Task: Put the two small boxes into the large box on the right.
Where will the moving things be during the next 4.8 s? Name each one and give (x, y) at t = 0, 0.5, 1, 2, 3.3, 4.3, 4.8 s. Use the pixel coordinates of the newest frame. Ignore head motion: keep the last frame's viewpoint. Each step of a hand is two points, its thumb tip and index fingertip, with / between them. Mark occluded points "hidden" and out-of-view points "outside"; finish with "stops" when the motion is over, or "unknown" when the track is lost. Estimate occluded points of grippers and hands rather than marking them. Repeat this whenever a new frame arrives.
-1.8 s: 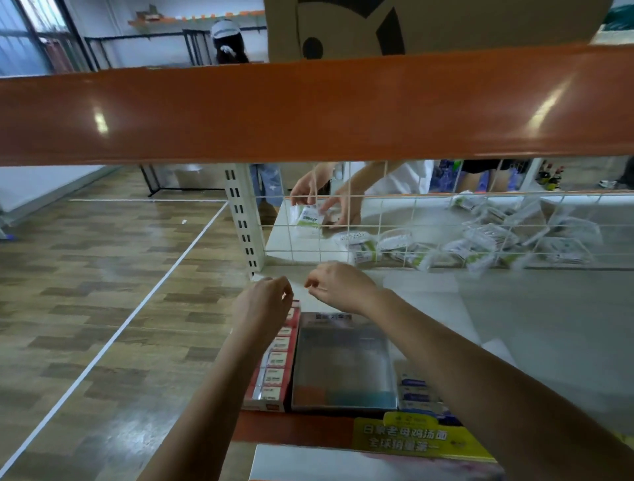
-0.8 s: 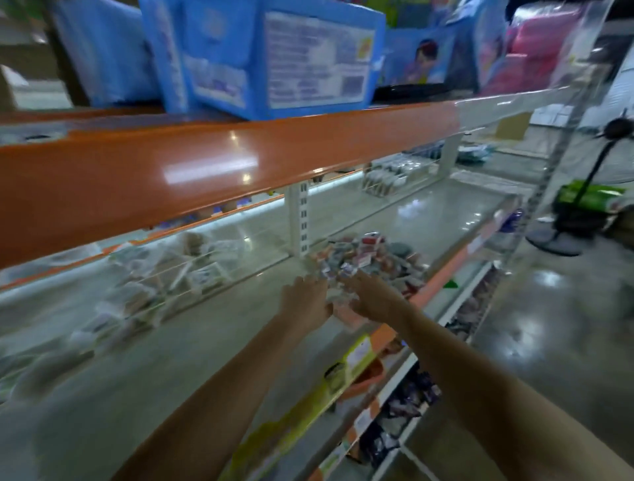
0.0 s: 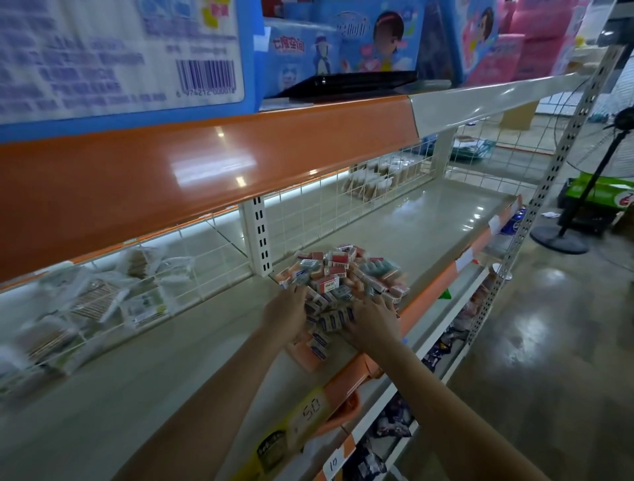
small blue and white eraser box: hidden (310, 316) (304, 315) outside outside outside outside
small blue and white eraser box: (349, 315) (350, 313) (340, 306) (41, 444) outside hidden hidden
left hand: (301, 302)/(306, 284) (303, 306)/(303, 295) (303, 319)/(293, 307) outside outside outside outside
right hand: (343, 314)/(353, 304) (344, 315)/(350, 305) (339, 307)/(337, 295) (58, 445)/(30, 438) outside outside outside

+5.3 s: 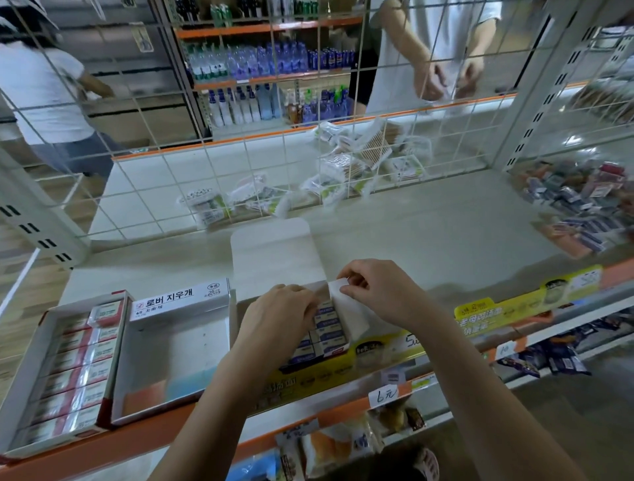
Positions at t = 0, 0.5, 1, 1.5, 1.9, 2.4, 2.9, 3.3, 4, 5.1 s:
small blue and white eraser box: hidden hidden hidden hidden hidden (554, 195) (451, 202) (349, 239) (287, 313) hidden
small blue and white eraser box: hidden hidden hidden hidden hidden (607, 206) (493, 196) (388, 215) (305, 285) (271, 315)
left hand: (320, 295)/(321, 296) (395, 230)/(389, 223) (552, 206)/(541, 193) (558, 193)/(568, 184) (565, 193)/(570, 184) (555, 198)/(551, 186) (449, 201)/(449, 196) (345, 244)/(346, 234) (289, 302)/(285, 290) (242, 295)/(236, 278)
right hand: (341, 282)/(336, 272) (408, 235)/(400, 223) (567, 212)/(560, 191) (617, 217)/(612, 215) (599, 210)/(610, 206) (604, 204)/(602, 196) (500, 198)/(489, 187) (393, 212)/(379, 202) (307, 277)/(294, 269) (270, 306)/(261, 296)

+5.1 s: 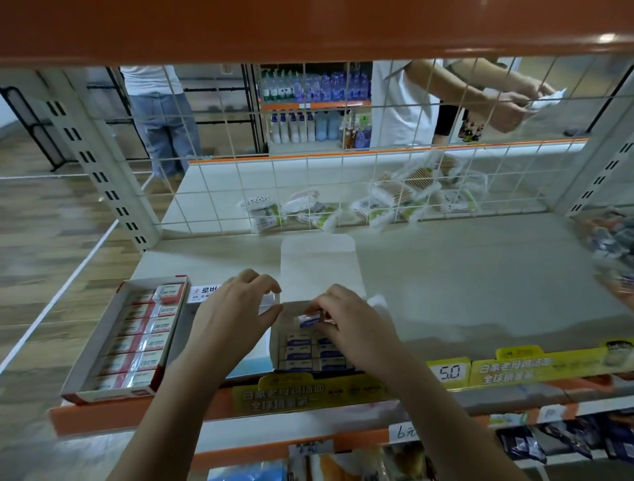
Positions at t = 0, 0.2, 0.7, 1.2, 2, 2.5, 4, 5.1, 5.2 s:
small blue and white eraser box: (310, 320) (298, 325) (294, 331) (294, 328) (294, 331) hidden hidden hidden hidden
orange eraser: hidden hidden hidden hidden hidden hidden outside (473, 278) (441, 280)
small blue and white eraser box: hidden hidden hidden hidden hidden hidden outside (483, 283) (459, 281)
left hand: (287, 296)/(284, 280) (280, 297)/(273, 284) (275, 300)/(272, 293) (271, 301)/(269, 294) (272, 300)/(268, 300) (411, 256)/(409, 233) (626, 282)/(620, 273) (451, 273)/(452, 271) (428, 273)/(422, 275)
right hand: (311, 311)/(304, 300) (299, 316)/(290, 304) (296, 314)/(280, 314) (297, 319)/(295, 320) (294, 322)/(295, 324) (420, 261)/(411, 236) outside (492, 288)/(485, 275) (466, 286)/(457, 272)

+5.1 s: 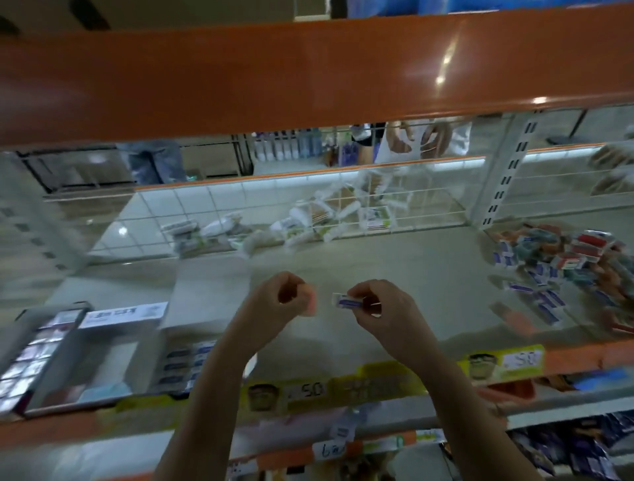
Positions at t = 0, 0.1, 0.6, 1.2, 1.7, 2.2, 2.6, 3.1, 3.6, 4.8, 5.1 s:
orange eraser: (307, 300) (274, 302) (168, 302) (142, 308) (138, 309) (71, 307) (107, 352) (122, 368) (128, 370) stops
small blue and white eraser box: (348, 301) (322, 300) (212, 321) (179, 336) (166, 341) (167, 341) hidden hidden hidden hidden hidden
left hand: (311, 293)/(308, 291) (283, 295)/(281, 296) (186, 297)/(186, 298) (161, 303)/(166, 303) (159, 303)/(166, 305) (97, 305)/(100, 302) (129, 348)/(136, 344) (146, 360)/(152, 356) (146, 344)/(156, 338) (509, 289)/(506, 270) (514, 283)/(511, 272)
right hand: (356, 306)/(350, 294) (328, 305)/(321, 292) (211, 318)/(205, 307) (178, 330)/(174, 320) (167, 335)/(169, 327) (164, 324)/(168, 320) (126, 326)/(148, 321) (142, 339)/(147, 353) (132, 332)/(151, 352) (549, 301)/(553, 284) (554, 305)/(549, 295)

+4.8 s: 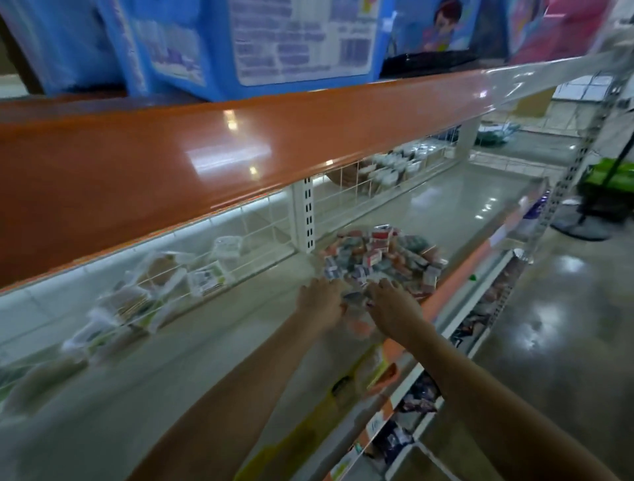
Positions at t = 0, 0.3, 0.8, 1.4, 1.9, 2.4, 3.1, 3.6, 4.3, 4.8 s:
small blue and white eraser box: (351, 296) (348, 295) (280, 309) outside outside outside outside outside outside outside
small blue and white eraser box: hidden (374, 304) (318, 307) (43, 477) outside outside outside hidden hidden hidden
left hand: (342, 302)/(335, 284) (344, 293)/(340, 283) (276, 311)/(274, 299) outside outside outside outside outside outside outside
right hand: (369, 300)/(368, 282) (374, 300)/(369, 292) (314, 308)/(310, 299) (47, 478)/(36, 461) outside outside outside outside outside outside

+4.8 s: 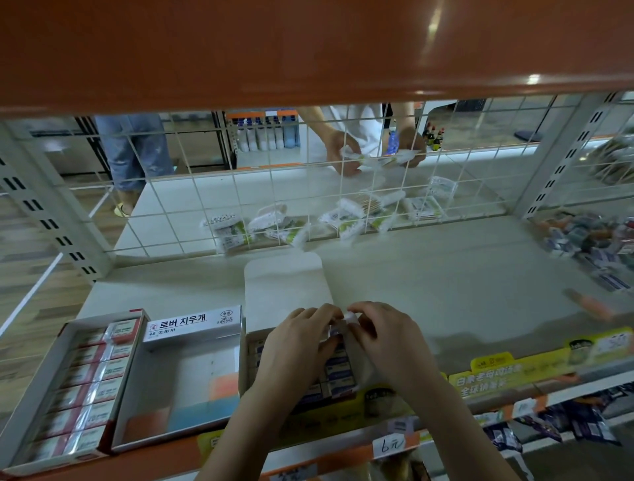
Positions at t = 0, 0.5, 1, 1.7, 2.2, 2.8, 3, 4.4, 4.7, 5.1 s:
orange eraser: (595, 307) (595, 307) (595, 307) (595, 307) (595, 307) (591, 305) (587, 308) (231, 353) (210, 360) (205, 363)
small blue and white eraser box: hidden hidden hidden hidden hidden (620, 280) (627, 282) (283, 372) (274, 395) (274, 399)
left hand: (343, 323)/(345, 305) (344, 320)/(345, 304) (340, 338)/(343, 314) (466, 269)/(454, 254) (587, 303)/(592, 286) (592, 304)/(590, 291) (586, 309)/(583, 294) (229, 366)/(228, 335) (205, 373)/(209, 341) (201, 373)/(204, 345)
right hand: (348, 314)/(345, 297) (348, 317)/(345, 302) (349, 315)/(344, 298) (443, 290)/(439, 269) (621, 295)/(617, 274) (618, 286)/(623, 275) (626, 287)/(630, 286) (290, 366)/(272, 352) (279, 386)/(261, 374) (275, 388)/(260, 383)

